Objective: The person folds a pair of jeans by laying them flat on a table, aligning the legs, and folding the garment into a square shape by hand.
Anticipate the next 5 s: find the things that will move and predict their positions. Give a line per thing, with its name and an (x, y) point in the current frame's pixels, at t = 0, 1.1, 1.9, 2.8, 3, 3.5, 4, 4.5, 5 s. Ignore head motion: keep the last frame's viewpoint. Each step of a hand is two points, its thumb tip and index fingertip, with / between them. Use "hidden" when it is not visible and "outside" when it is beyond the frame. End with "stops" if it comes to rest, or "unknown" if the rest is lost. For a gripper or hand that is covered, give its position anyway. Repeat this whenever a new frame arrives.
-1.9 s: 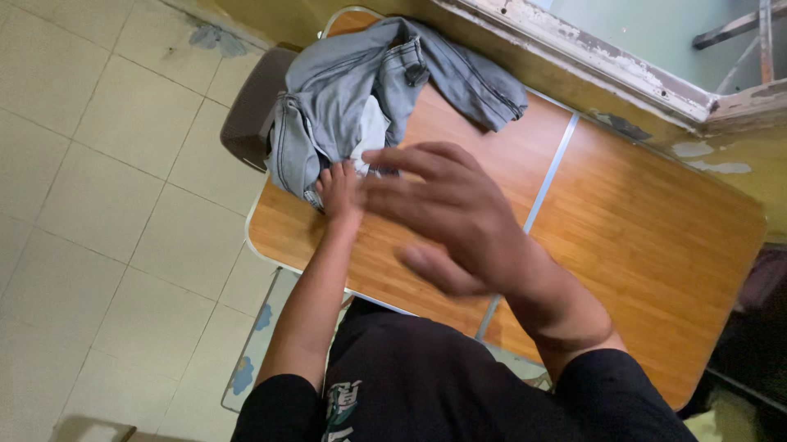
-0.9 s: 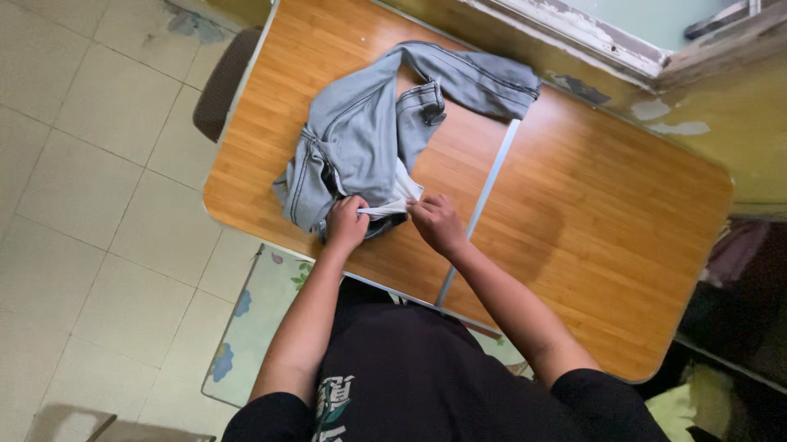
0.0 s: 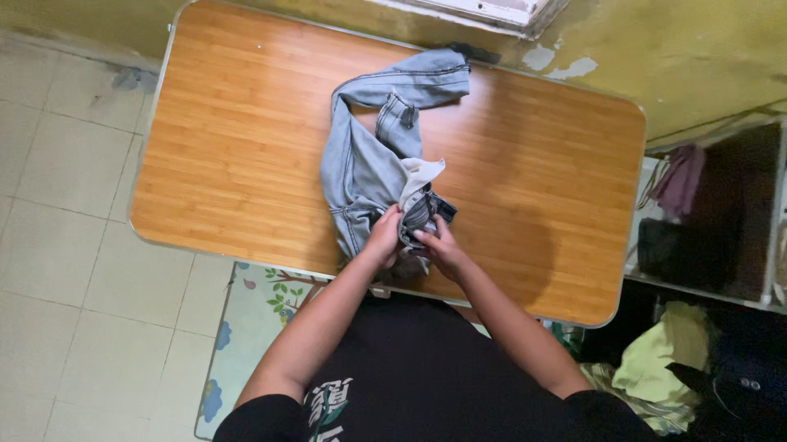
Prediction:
gray jeans: (379, 166) (401, 186) (388, 181) (390, 185) (390, 190) (390, 193) (392, 186) (399, 189) (390, 188)
left hand: (401, 215)/(411, 207) (345, 195)/(345, 191) (382, 239)/(393, 224) (314, 180)/(306, 193) (347, 174)/(343, 176) (365, 215)/(363, 203) (393, 210)/(392, 205) (381, 208)/(376, 195) (347, 162)/(356, 161)
right hand: (421, 233)/(425, 215) (422, 218)/(430, 188) (401, 225)/(413, 214) (432, 223)/(447, 239) (434, 199)/(443, 199) (435, 191)/(445, 186) (418, 188)/(424, 188) (406, 227)/(407, 212) (411, 229)/(423, 227)

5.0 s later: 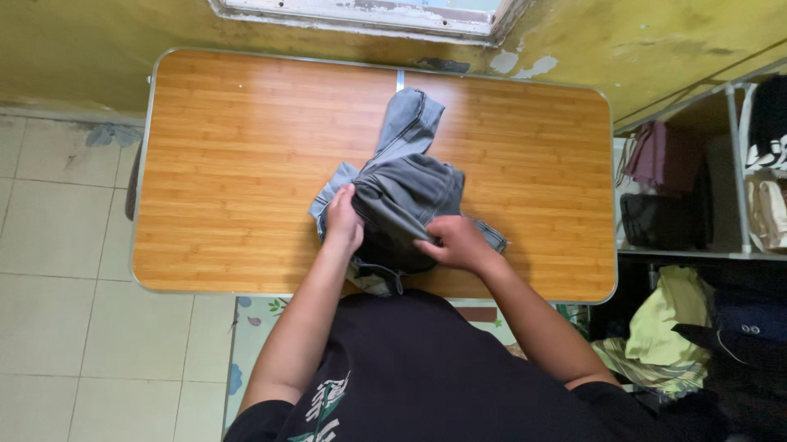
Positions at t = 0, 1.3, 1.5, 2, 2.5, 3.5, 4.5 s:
left hand: (352, 184)/(360, 181) (430, 231)/(427, 235) (426, 239)/(423, 239) (404, 235)/(402, 220) (386, 199)/(382, 196) (364, 163)/(348, 170) (384, 222)/(385, 214)
right hand: (427, 238)/(438, 235) (437, 223)/(438, 224) (430, 233)/(428, 227) (410, 243)/(418, 232) (462, 211)/(467, 208) (419, 229)/(421, 224) (398, 235)/(408, 226)

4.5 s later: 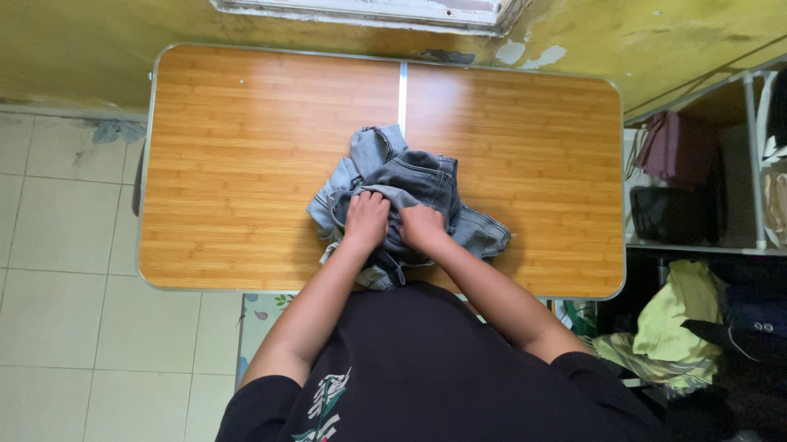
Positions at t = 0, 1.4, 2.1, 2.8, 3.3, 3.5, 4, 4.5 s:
gray jeans: (396, 206) (401, 215) (405, 211) (415, 213) (415, 220) (416, 219) (409, 216) (408, 220)
left hand: (383, 216)/(384, 209) (379, 157)/(358, 166) (367, 177)/(378, 169) (420, 144)/(413, 137) (423, 196)/(422, 184) (412, 204)/(413, 192) (401, 185)/(395, 182) (405, 197)/(400, 194)
right hand: (397, 230)/(408, 220) (434, 203)/(438, 198) (464, 167)/(463, 176) (440, 187)/(431, 185) (449, 184)/(437, 186) (455, 173)/(452, 183) (439, 192)/(454, 193) (420, 208)/(430, 200)

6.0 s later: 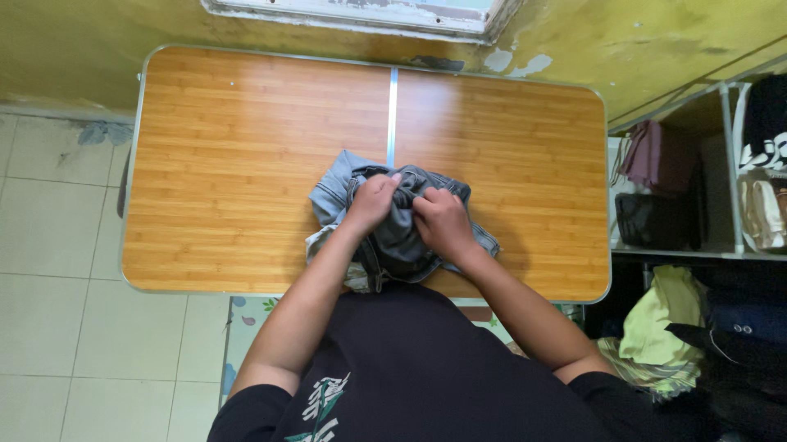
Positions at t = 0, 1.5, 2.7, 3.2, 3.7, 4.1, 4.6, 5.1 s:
left hand: (393, 175)/(389, 191) (393, 208)/(406, 187) (394, 181)/(393, 174) (399, 209)/(392, 201) (383, 219)/(380, 216) (391, 215)/(391, 212) (375, 210)/(369, 202) (389, 233)/(393, 207)
right hand: (416, 216)/(417, 209) (419, 236)/(425, 173) (407, 214)/(418, 189) (430, 177)/(419, 181) (408, 211)/(397, 205) (410, 221)/(412, 205) (443, 195)/(447, 192) (407, 207)/(410, 203)

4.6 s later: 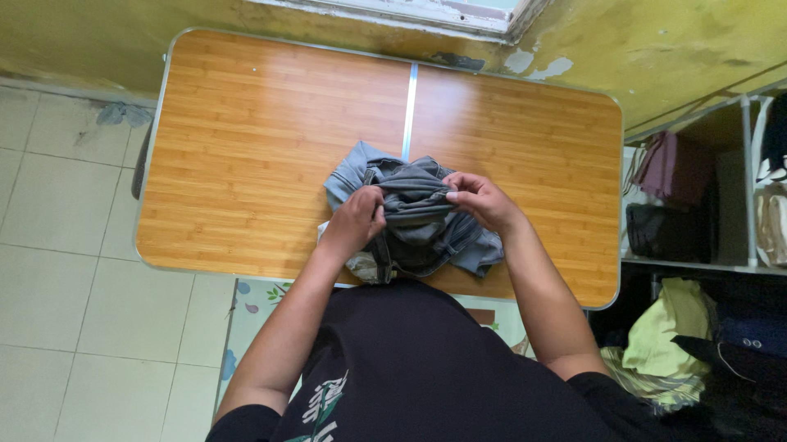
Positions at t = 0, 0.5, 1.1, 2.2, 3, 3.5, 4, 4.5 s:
gray jeans: (411, 214) (407, 213) (406, 213) (407, 215) (406, 215) (407, 214) (403, 216) (345, 206)
left hand: (382, 206)/(377, 197) (395, 230)/(400, 204) (399, 219)/(399, 213) (399, 215)/(397, 205) (401, 220)/(394, 209) (393, 226)/(390, 218) (386, 235)/(380, 203) (290, 195)/(281, 192)
right hand: (451, 195)/(455, 191) (414, 205)/(418, 201) (407, 221)/(408, 212) (414, 210)/(425, 213) (412, 199)/(414, 197) (409, 237)/(417, 230) (435, 208)/(431, 184) (502, 207)/(504, 203)

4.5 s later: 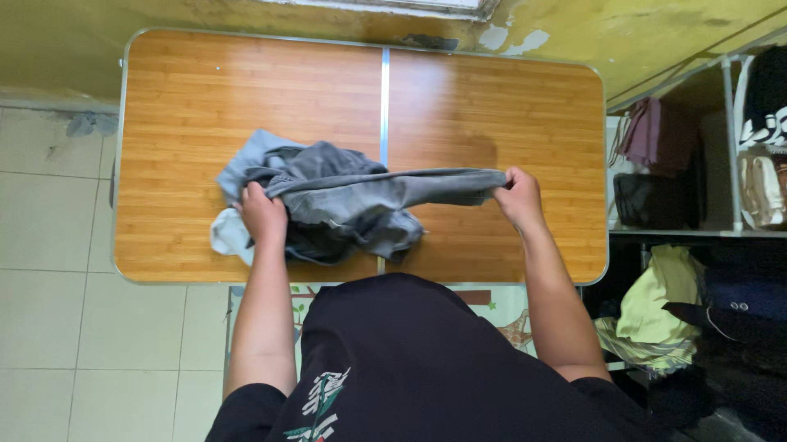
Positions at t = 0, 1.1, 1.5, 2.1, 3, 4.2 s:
gray jeans: (332, 200) (339, 198) (346, 197) (353, 192) (330, 197) (322, 212)
left hand: (276, 194)/(266, 191) (421, 207)/(428, 191) (406, 193)/(412, 183) (487, 174)/(475, 185) (416, 171)/(421, 160) (444, 204)/(445, 194)
right hand: (490, 189)/(493, 185) (463, 210)/(457, 176) (517, 171)/(512, 162) (505, 195)/(508, 177) (497, 188)/(492, 174) (502, 199)/(503, 195)

